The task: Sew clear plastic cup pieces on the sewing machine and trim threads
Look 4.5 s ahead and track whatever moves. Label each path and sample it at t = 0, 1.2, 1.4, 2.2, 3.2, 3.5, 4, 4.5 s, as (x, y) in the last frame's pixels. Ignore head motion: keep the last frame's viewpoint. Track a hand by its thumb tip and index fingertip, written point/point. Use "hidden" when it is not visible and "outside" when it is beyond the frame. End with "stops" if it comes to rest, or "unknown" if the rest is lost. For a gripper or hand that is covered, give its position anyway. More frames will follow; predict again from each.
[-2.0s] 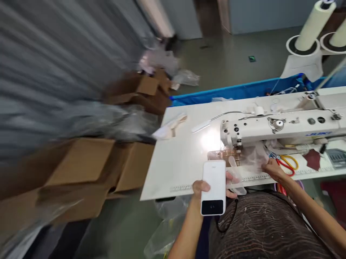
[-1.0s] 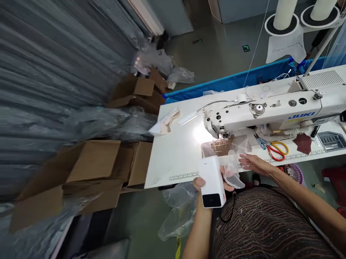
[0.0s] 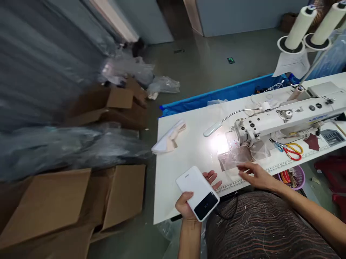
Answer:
white power bank: (198, 193) (331, 129) (331, 130) (330, 133) stops
clear plastic cup piece: (234, 165) (262, 152) (262, 152) (270, 146) (274, 163) (250, 176) (222, 193) (221, 191)
left hand: (192, 194)/(203, 174) (253, 173)/(248, 164) (249, 175)/(248, 172) (272, 150)/(270, 153) (259, 167)/(249, 152) (250, 176)/(247, 174) (220, 188)/(215, 181) (223, 189)/(217, 185)
right hand: (237, 175)/(234, 165) (321, 134)/(337, 137) unknown

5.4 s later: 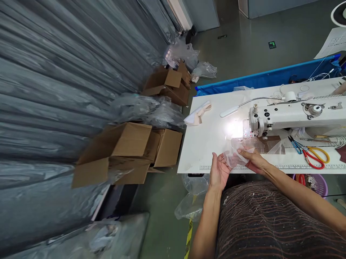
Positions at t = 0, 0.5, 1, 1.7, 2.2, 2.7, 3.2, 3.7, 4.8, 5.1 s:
clear plastic cup piece: (236, 155) (233, 158) (239, 157) (279, 162) (291, 164) (279, 146) (278, 144) (278, 137) (251, 155) (258, 180)
left hand: (215, 148)/(227, 150) (224, 163)/(220, 154) (232, 165)/(227, 155) (269, 165)/(267, 156) (275, 149)/(279, 142) (264, 162)/(273, 157) (270, 162)/(276, 159) (278, 139)/(275, 139) (262, 163)/(250, 152) (261, 188)/(256, 172)
right hand: (237, 150)/(237, 149) (237, 150)/(238, 149) (244, 149)/(242, 148) (290, 168)/(287, 158) (295, 165)/(287, 158) (288, 156)/(286, 144) (291, 163)/(284, 156) (291, 164)/(283, 159) (286, 160)/(278, 156) (261, 190)/(251, 177)

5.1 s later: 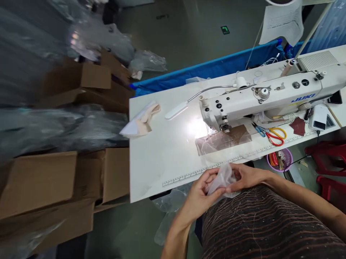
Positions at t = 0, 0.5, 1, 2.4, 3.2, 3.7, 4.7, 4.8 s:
clear plastic cup piece: (224, 181) (222, 173) (212, 167) (223, 154) (240, 152) (280, 147) (253, 146) (249, 149)
left hand: (227, 188)/(222, 172) (222, 170)/(216, 162) (215, 164)/(210, 157) (222, 159)/(211, 145) (244, 161)/(231, 147) (247, 146)/(243, 146) (249, 152)/(245, 144) (247, 152)/(242, 145)
right hand: (226, 191)/(219, 178) (228, 165)/(228, 167) (228, 160)/(225, 159) (228, 146)/(224, 150) (249, 146)/(245, 146) (279, 139)/(276, 138) (259, 139)/(257, 142) (254, 140)/(255, 143)

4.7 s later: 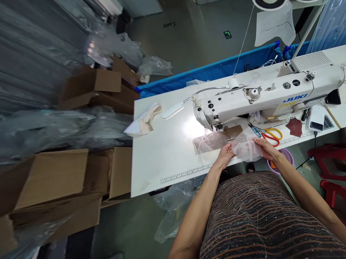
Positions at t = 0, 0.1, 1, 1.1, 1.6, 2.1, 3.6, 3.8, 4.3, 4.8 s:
clear plastic cup piece: (207, 146) (207, 146) (207, 146) (207, 146) (204, 145) (194, 154) (181, 175) (155, 166) (162, 153) (156, 154)
left hand: (242, 152)/(239, 144) (240, 152)/(236, 145) (181, 156)/(184, 151) (178, 159)/(180, 153) (199, 151)/(198, 150) (186, 159)/(185, 156) (174, 184)/(172, 174) (143, 176)/(141, 169) (148, 154)/(141, 157) (146, 162)/(142, 158)
right hand: (251, 139)/(251, 142) (247, 140)/(248, 143) (222, 157)/(216, 156) (222, 157)/(217, 156) (223, 158)/(217, 156) (214, 157)/(208, 157) (197, 179)/(202, 176) (208, 178)/(212, 176) (203, 170)/(208, 170) (207, 160)/(211, 163)

